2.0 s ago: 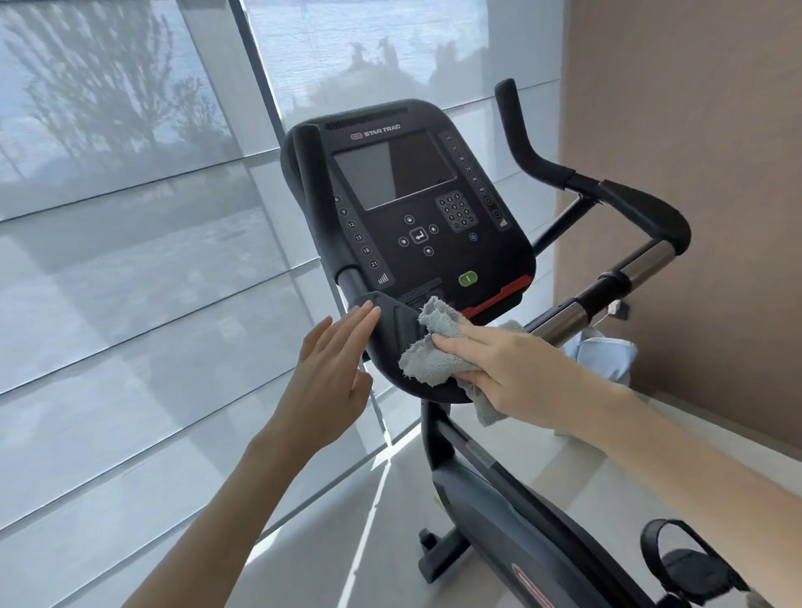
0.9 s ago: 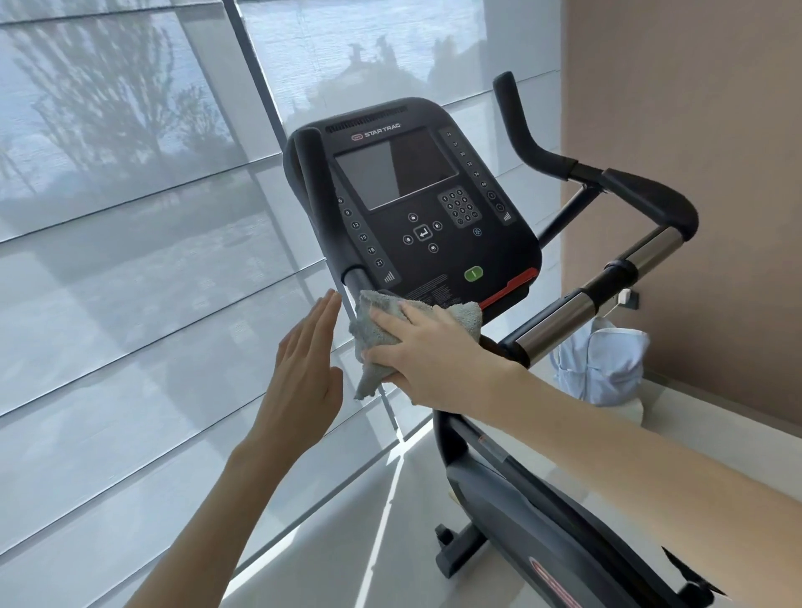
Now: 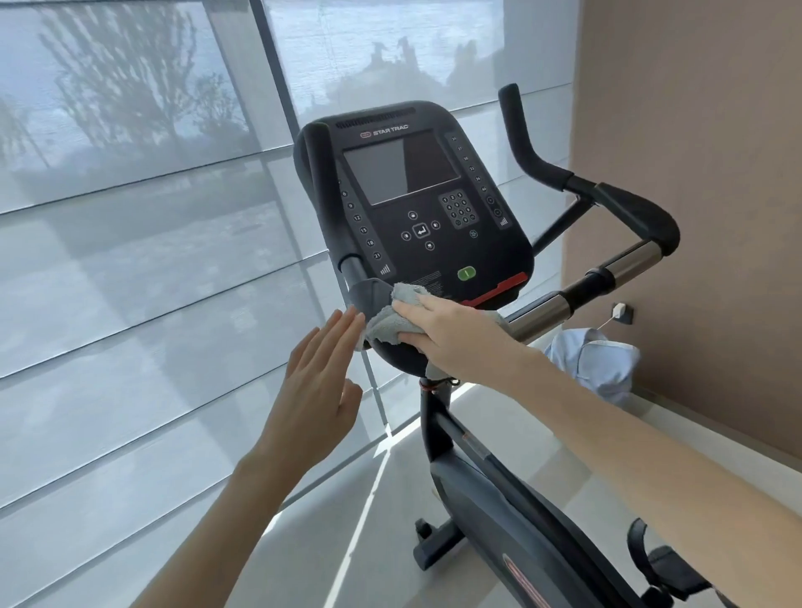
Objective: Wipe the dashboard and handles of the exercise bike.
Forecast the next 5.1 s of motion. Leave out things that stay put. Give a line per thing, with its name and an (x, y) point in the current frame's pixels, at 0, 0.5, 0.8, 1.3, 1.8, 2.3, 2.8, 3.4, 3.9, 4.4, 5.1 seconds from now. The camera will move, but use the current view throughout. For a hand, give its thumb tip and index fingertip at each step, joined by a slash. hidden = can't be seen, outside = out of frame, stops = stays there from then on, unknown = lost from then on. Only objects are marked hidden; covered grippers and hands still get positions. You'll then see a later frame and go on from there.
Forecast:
gray cleaning cloth: (401, 318) (360, 293) (407, 312) (377, 312) (408, 346) (554, 307) (527, 311) (483, 327) (503, 333) (548, 299) (534, 314)
left hand: (346, 378)/(360, 315) (328, 366)/(338, 305) (344, 371)/(356, 310) (327, 371)/(337, 311) (358, 371)/(370, 311) (427, 392)/(425, 343) (421, 368)/(422, 349) (474, 350)/(448, 344) (473, 367)/(444, 349) (479, 374)/(446, 344) (468, 385)/(448, 347)
right hand: (399, 328)/(391, 292) (360, 289)/(357, 269) (405, 317)/(410, 291) (384, 313)/(376, 283) (426, 377)/(392, 344) (568, 325)/(547, 291) (534, 315)/(516, 303) (484, 323)/(480, 322) (480, 300)/(499, 321) (549, 305)/(540, 294) (536, 321)/(528, 295)

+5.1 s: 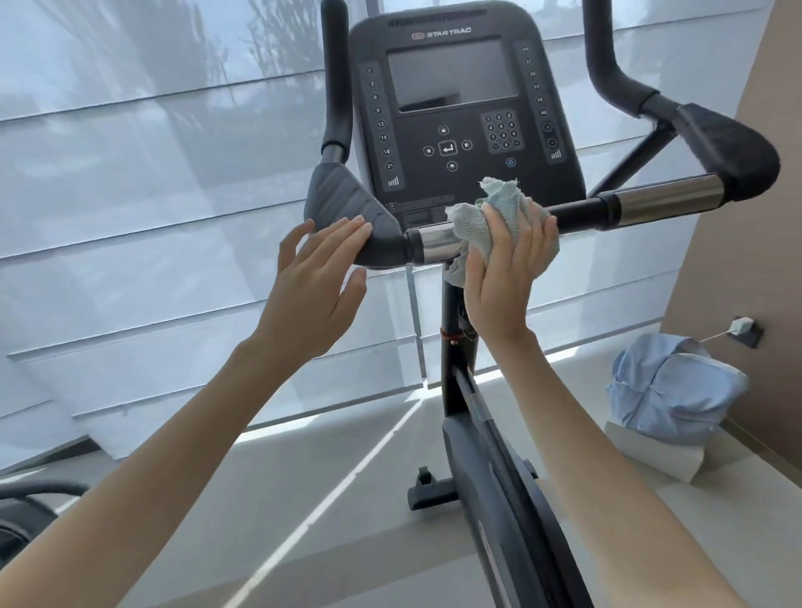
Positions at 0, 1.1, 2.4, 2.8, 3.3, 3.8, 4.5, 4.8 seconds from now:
gray cleaning cloth: (486, 223) (472, 222) (529, 210) (440, 233) (514, 222) (498, 214) (466, 221) (532, 209)
left hand: (358, 263)/(364, 229) (366, 274)/(364, 236) (419, 252)/(416, 232) (395, 264)/(399, 230) (379, 261)/(386, 232) (390, 250)/(390, 225) stops
right hand: (480, 229)/(488, 201) (468, 214)/(473, 211) (527, 211)/(525, 201) (422, 227)/(435, 225) (512, 181)/(527, 211) (490, 198)/(493, 195) (462, 214)/(462, 219) (532, 179)/(537, 201)

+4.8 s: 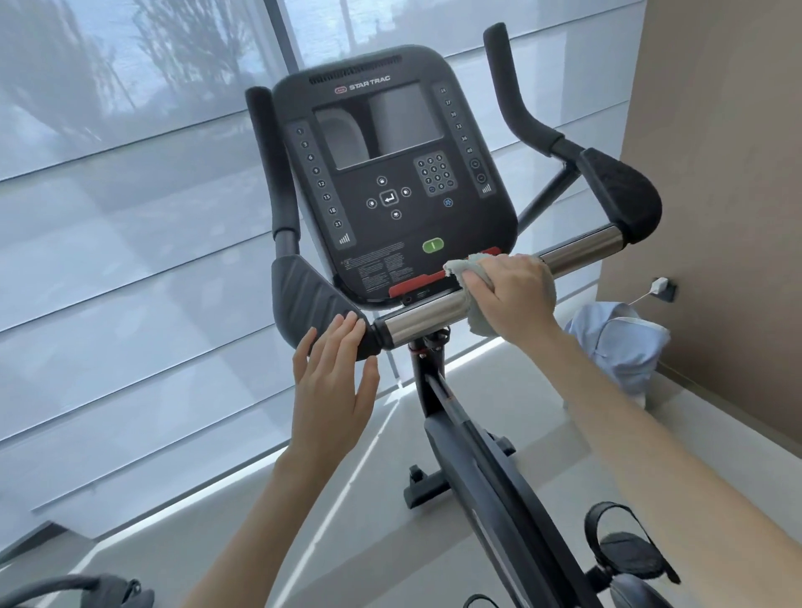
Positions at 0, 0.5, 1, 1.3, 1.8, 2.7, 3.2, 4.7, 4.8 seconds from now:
gray cleaning cloth: (476, 282) (454, 288) (389, 327) (435, 309) (396, 325) (288, 286) (340, 324) (403, 312) (387, 315)
left hand: (367, 353)/(362, 325) (363, 355)/(360, 327) (358, 359)/(355, 324) (354, 353)/(346, 323) (336, 364)/(334, 330) (254, 367)/(259, 340) (308, 373)/(307, 340) (351, 365)/(347, 332) (351, 362)/(346, 330)
right hand: (472, 262)/(478, 270) (455, 300)/(451, 284) (373, 295)/(396, 312) (422, 279)/(441, 300) (384, 287)/(401, 310) (272, 282)/(273, 254) (343, 346)/(341, 302) (398, 296)/(412, 301) (370, 315)/(382, 307)

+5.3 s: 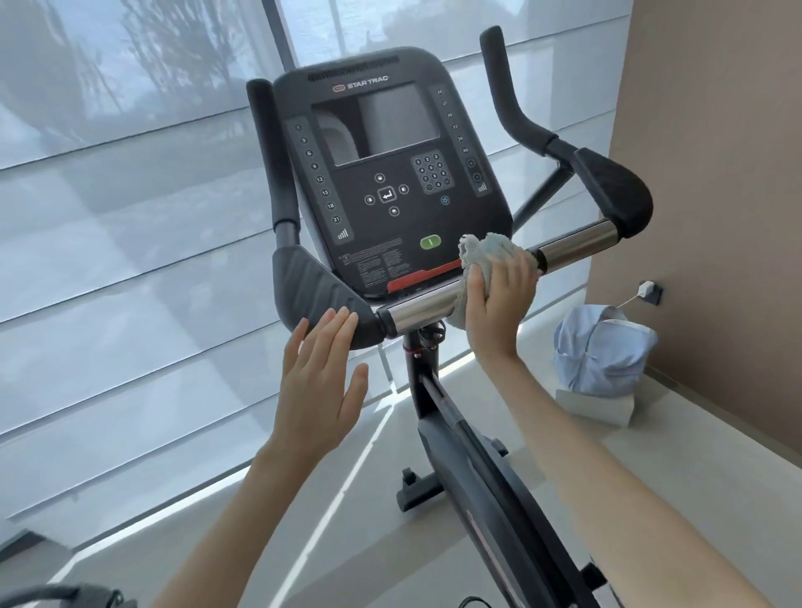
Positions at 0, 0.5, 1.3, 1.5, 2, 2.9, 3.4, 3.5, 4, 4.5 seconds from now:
gray cleaning cloth: (482, 263) (398, 313) (441, 297) (392, 317) (475, 279) (275, 278) (330, 318) (357, 316) (489, 270) (551, 373)
left hand: (358, 356)/(352, 320) (342, 361)/(354, 320) (349, 364)/(354, 322) (350, 362)/(354, 323) (352, 360)/(355, 325) (244, 370)/(234, 326) (296, 349)/(294, 310) (317, 348)/(316, 311) (366, 353)/(355, 318) (385, 380)/(366, 328)
right hand: (479, 263)/(478, 262) (363, 331)/(387, 298) (430, 266)/(442, 290) (371, 292)/(392, 306) (474, 256)/(480, 268) (264, 293)/(264, 268) (340, 348)/(326, 297) (366, 345)/(357, 295) (479, 275)/(483, 262) (547, 379)/(560, 363)

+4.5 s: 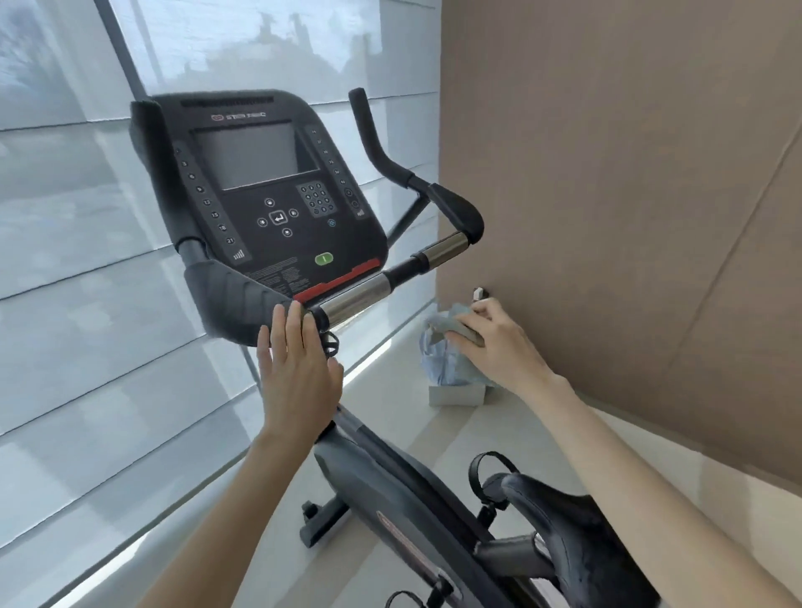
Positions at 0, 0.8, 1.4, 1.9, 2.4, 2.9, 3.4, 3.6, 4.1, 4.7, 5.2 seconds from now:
gray cleaning cloth: (451, 331) outside outside outside outside (704, 233) (597, 213) (548, 203) (454, 167) (383, 100) (364, 103)
left hand: (327, 365)/(303, 323) outside outside outside outside (705, 241)/(673, 235) (590, 231)/(576, 219) (541, 218)/(529, 205) (451, 185)/(437, 170) (419, 185)/(414, 183) (418, 184)/(415, 180)
right hand: (450, 334)/(455, 324) outside outside outside outside (704, 234)/(696, 228) (598, 216)/(590, 210) (548, 205)/(542, 201) (454, 167)/(447, 163) (391, 106)/(378, 102) (370, 108)/(361, 106)

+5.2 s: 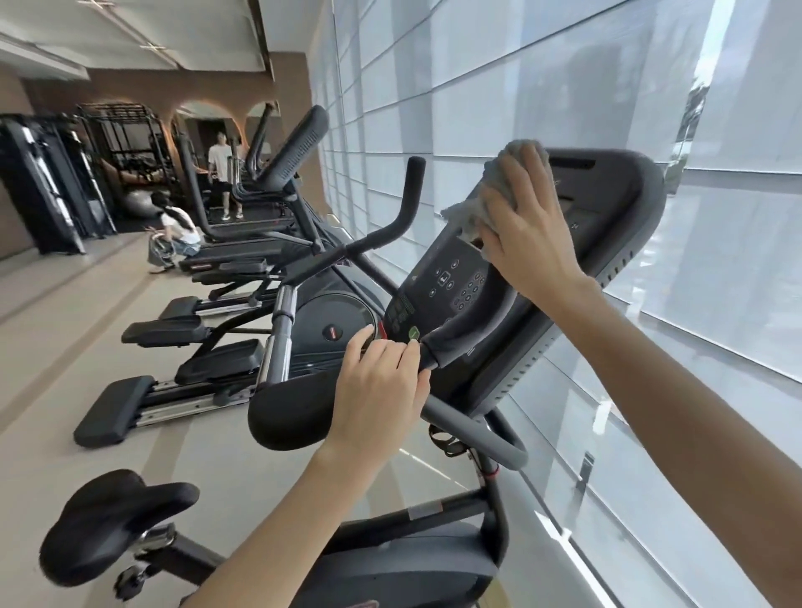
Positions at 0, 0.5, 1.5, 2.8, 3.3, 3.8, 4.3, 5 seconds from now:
gray cleaning cloth: (495, 194) (507, 190) (498, 186) (484, 205) (454, 309) (494, 167) (503, 222) (482, 255)
left hand: (420, 367)/(410, 348) (421, 367)/(410, 348) (411, 363)/(410, 346) (413, 367)/(411, 346) (413, 364)/(411, 348) (412, 366)/(412, 346) (410, 366)/(411, 345) (399, 379)/(403, 354)
right hand: (490, 206)/(493, 199) (497, 239)/(494, 208) (478, 206)/(505, 157) (467, 216)/(498, 219) (450, 306)/(449, 315) (496, 167)/(507, 159) (491, 242)/(531, 189) (455, 274)/(468, 275)

